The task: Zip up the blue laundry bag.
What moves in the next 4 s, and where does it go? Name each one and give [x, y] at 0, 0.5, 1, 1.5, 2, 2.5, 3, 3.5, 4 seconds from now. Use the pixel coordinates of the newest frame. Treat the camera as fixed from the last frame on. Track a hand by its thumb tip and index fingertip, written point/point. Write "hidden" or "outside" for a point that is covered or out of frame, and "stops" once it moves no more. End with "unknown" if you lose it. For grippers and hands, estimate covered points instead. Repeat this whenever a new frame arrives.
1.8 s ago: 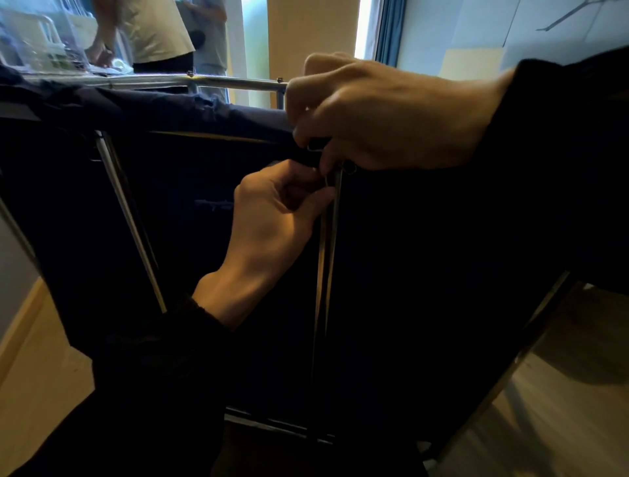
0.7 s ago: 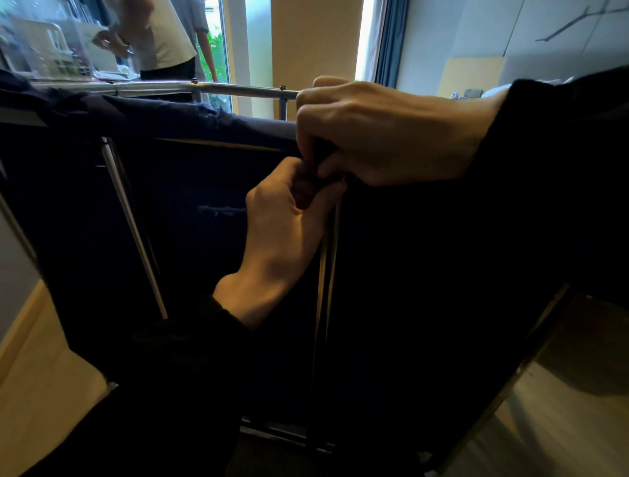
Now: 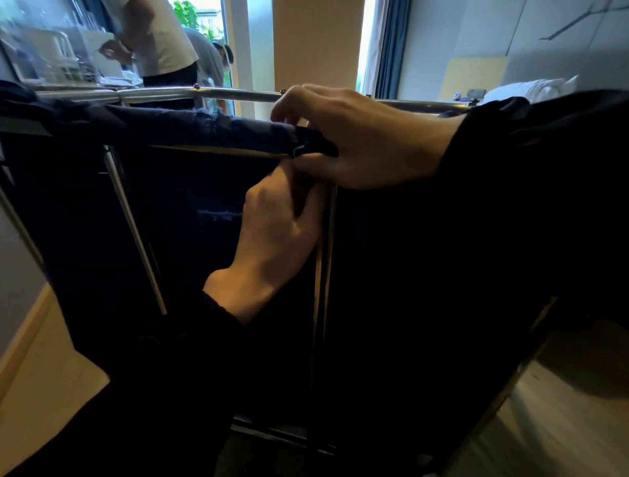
blue laundry bag: [300, 282] [302, 186] [372, 128] [365, 133] [284, 156] [277, 188] [289, 152] [294, 140] [289, 136]
left hand: [319, 178]/[311, 174] [290, 100]/[284, 132] [375, 126]/[359, 133] [322, 127]/[322, 146] [194, 156]/[211, 163] [181, 178]/[200, 182] [216, 139]/[219, 143] [219, 117]/[212, 125] [233, 118]/[242, 119]
right hand: [292, 158]/[278, 121] [312, 117]/[288, 125] [433, 134]/[403, 134] [434, 134]/[409, 124] [258, 150]/[242, 162] [256, 207]/[253, 224] [286, 143]/[267, 150] [263, 120]/[252, 115] [270, 114]/[264, 130]

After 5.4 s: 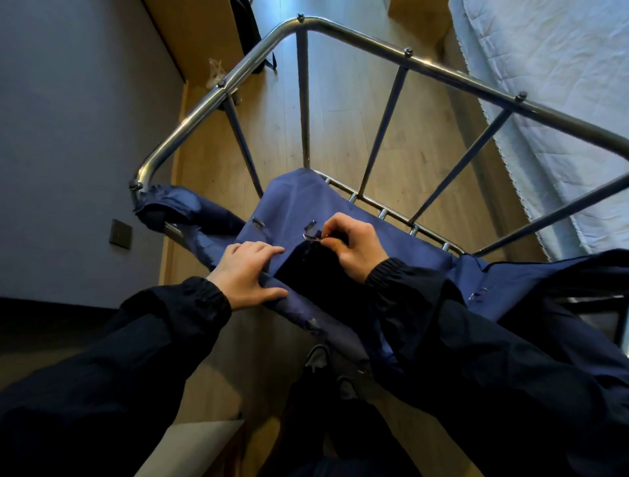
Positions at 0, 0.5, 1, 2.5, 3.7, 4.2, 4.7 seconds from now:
blue laundry bag: [354, 285] [354, 309] [334, 325] [258, 320] [292, 324] [299, 316] [300, 315]
left hand: [288, 291]/[281, 251] [274, 295]/[269, 270] [291, 342]/[286, 328] [240, 282]/[236, 283] [274, 288]/[273, 284] [275, 276]/[279, 271] [282, 274]/[284, 271]
right hand: [325, 241]/[324, 239] [297, 329]/[295, 330] [285, 327]/[282, 323] [221, 301]/[229, 286] [280, 294]/[277, 290] [279, 282]/[282, 278] [279, 287]/[286, 279]

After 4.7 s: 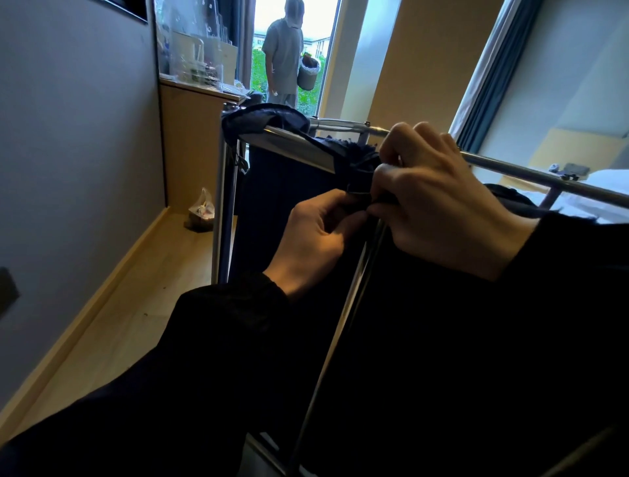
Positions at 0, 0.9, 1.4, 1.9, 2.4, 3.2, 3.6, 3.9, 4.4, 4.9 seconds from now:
blue laundry bag: [393, 305] [396, 316] [397, 320] [399, 321] [402, 320] [410, 325] [407, 322] [407, 317] [406, 314] [407, 311]
left hand: [364, 215]/[371, 205] [369, 213]/[366, 215] [376, 212]/[378, 204] [377, 221]/[378, 210] [382, 212]/[379, 209] [385, 219]/[389, 207] [385, 214]/[387, 210] [391, 223]/[392, 205] [388, 222]/[390, 210] [390, 222]/[385, 213]
right hand: [375, 209]/[387, 199] [374, 200]/[391, 188] [383, 202]/[399, 189] [389, 210]/[399, 193] [396, 202]/[384, 185] [402, 204]/[393, 203] [404, 197]/[395, 200] [404, 199]/[403, 204] [404, 208]/[389, 218] [390, 203]/[385, 205]

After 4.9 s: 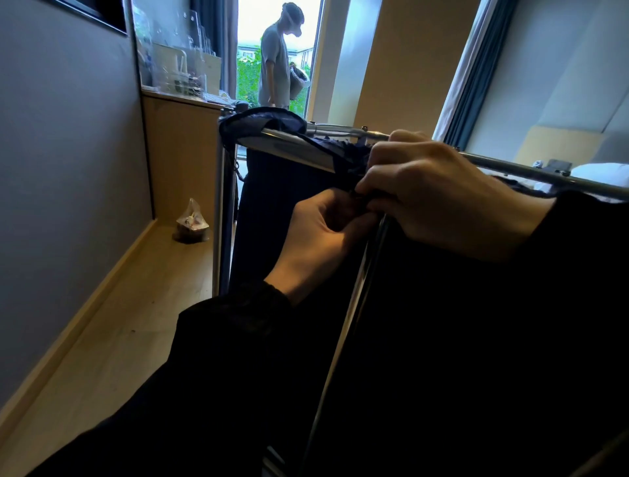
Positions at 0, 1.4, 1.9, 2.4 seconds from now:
blue laundry bag: [393, 310] [416, 326] [421, 331] [468, 297]
left hand: [372, 218]/[366, 208] [376, 214]/[379, 205] [373, 199]/[379, 191] [370, 156]/[352, 159]
right hand: [370, 197]/[365, 200] [410, 194]/[398, 196] [402, 198]/[385, 148] [401, 188]/[381, 155]

